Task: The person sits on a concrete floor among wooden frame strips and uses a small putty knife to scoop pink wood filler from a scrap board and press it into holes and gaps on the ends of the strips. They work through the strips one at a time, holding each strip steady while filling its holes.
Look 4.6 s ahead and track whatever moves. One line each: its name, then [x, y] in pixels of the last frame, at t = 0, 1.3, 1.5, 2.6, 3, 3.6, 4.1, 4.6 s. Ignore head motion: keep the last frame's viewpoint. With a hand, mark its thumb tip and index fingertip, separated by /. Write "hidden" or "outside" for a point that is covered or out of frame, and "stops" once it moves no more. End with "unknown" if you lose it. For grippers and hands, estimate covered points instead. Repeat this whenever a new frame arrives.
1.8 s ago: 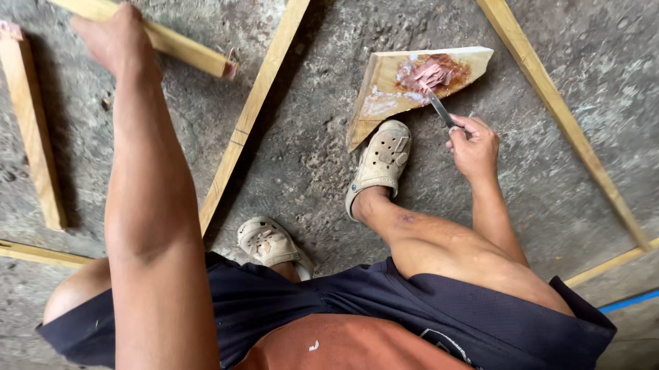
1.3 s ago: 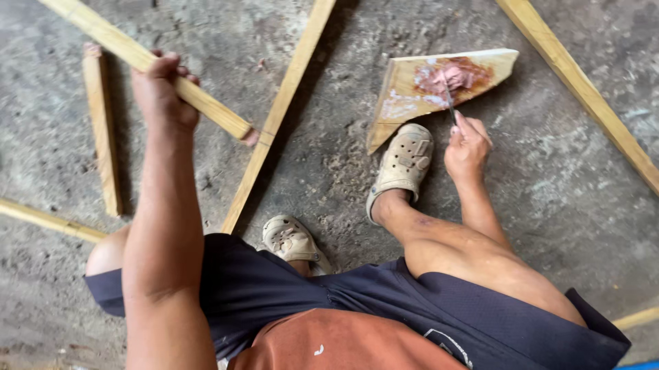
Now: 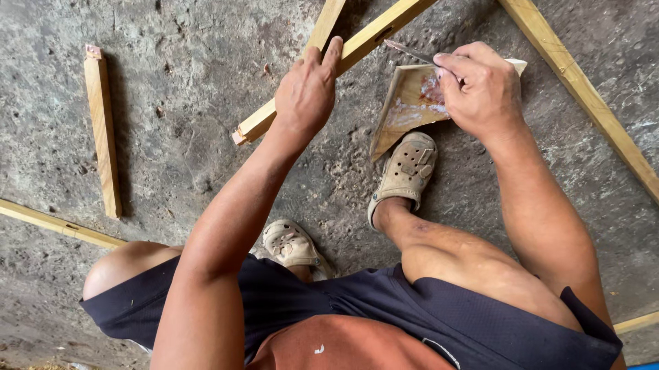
small putty knife: [422, 58] [423, 22] [414, 19] outside [411, 43] [431, 45] [425, 56] [437, 56]
narrow wooden strip with mortise holes: [379, 30] [380, 22] [380, 22] [381, 15] [384, 25] [391, 26] [392, 29] [390, 39]
left hand: [320, 71]/[335, 36] [320, 54]/[340, 21] [324, 53]/[343, 22] [330, 41]/[342, 16] [335, 55]/[351, 39] [338, 59]/[357, 27] [341, 66]/[355, 30] [342, 82]/[355, 58]
right hand: [448, 72]/[442, 63] [473, 24]/[453, 27] [450, 20]/[440, 24] [497, 1]/outside [428, 70]/[423, 48] [459, 69]/[453, 55] [452, 73]/[447, 57] [463, 72]/[452, 60]

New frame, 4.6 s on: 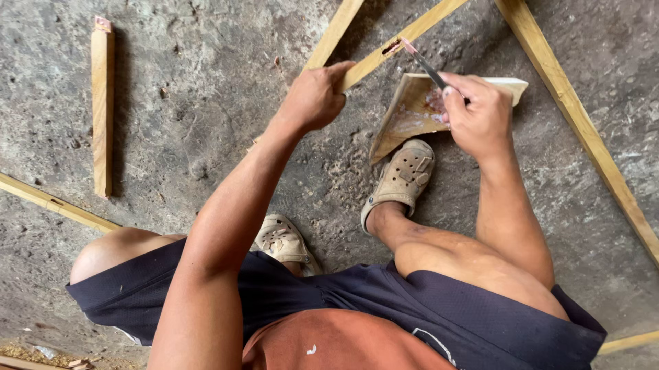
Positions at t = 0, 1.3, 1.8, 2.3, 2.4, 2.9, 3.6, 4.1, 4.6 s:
small putty knife: [429, 70] [490, 115] [486, 103] [497, 103] [492, 104] [502, 66] outside outside outside
narrow wooden strip with mortise holes: [389, 48] [193, 1] outside outside outside outside outside outside outside
left hand: [337, 86]/[352, 63] [215, 18]/outside outside unknown
right hand: [453, 88]/[444, 75] [502, 139]/[502, 125] [497, 125]/[495, 113] [508, 131]/[506, 118] [507, 127]/[505, 114] [515, 88]/[508, 70] [421, 14]/outside outside outside

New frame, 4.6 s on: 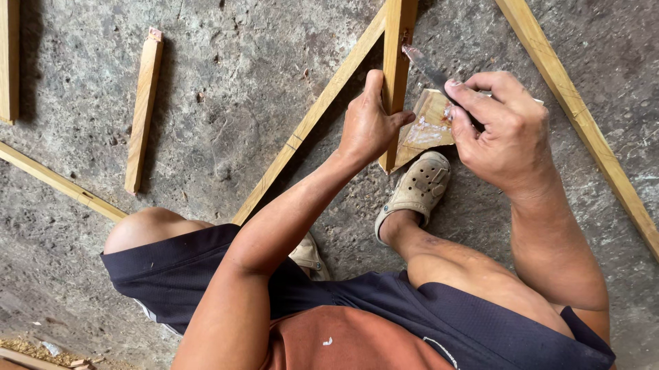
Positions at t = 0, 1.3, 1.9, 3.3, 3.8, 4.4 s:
small putty knife: [441, 82] [495, 83] [512, 90] [557, 41] outside outside
narrow wooden strip with mortise holes: [399, 41] outside outside outside stops
long wooden strip with pencil marks: [312, 116] [312, 116] [312, 116] [312, 116] [285, 36] [258, 68]
left hand: [414, 114]/[382, 89] outside outside [242, 13]/[221, 26] [280, 60]/[275, 57] [271, 73]/[268, 69]
right hand: [456, 103]/[453, 84] [512, 111]/[509, 99] [528, 115]/[526, 101] [569, 64]/[566, 51] outside outside

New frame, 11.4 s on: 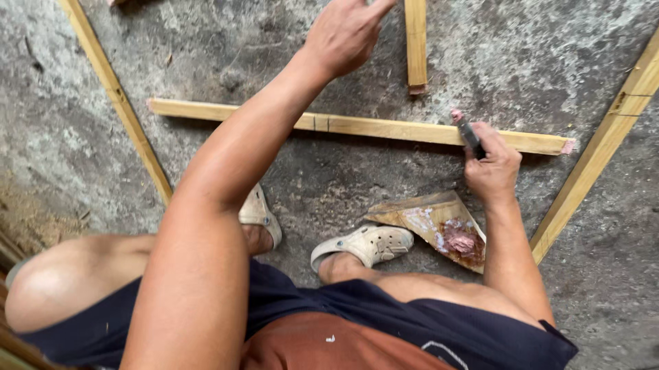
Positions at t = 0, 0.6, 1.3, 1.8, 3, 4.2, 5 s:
small putty knife: [468, 136] [482, 135] [535, 249] [350, 340] [404, 273] [443, 238] [445, 236]
long wooden strip with pencil marks: [360, 126] [375, 140] [361, 124] stops
left hand: [368, 21]/outside [303, 131]/[294, 113] outside unknown
right hand: [468, 142]/[473, 124] [477, 146]/[492, 117] [509, 262]/[509, 253] [336, 339]/[341, 333] [393, 279]/[404, 276] [434, 254]/[449, 245] [433, 252]/[451, 247]

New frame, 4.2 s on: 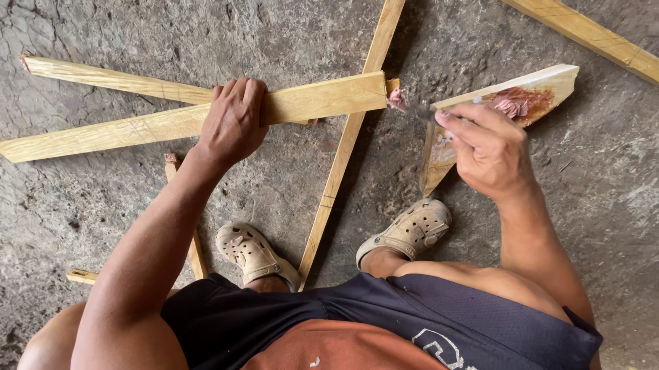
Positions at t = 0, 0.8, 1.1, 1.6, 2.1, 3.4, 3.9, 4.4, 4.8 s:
small putty knife: [441, 115] [442, 111] [441, 108] [434, 100] [429, 114] [404, 86] [402, 96] [397, 110] [404, 102]
wide tapered wooden plank: [201, 119] [196, 126] [194, 127] [189, 129] [195, 125] [219, 105] stops
left hand: [260, 108]/[260, 95] [261, 112]/[259, 101] [260, 112]/[260, 103] [264, 113]/[261, 105] [259, 108]/[258, 98] [258, 86]/[256, 75] [260, 93]/[258, 79] [261, 89]/[256, 72] [271, 107]/[263, 70]
right hand: [457, 127]/[447, 113] [457, 127]/[452, 110] [473, 120]/[458, 113] [471, 112]/[455, 104] [478, 122]/[454, 117] [414, 132]/[409, 106] [415, 136]/[411, 111] [412, 147]/[409, 124] [418, 141]/[413, 117]

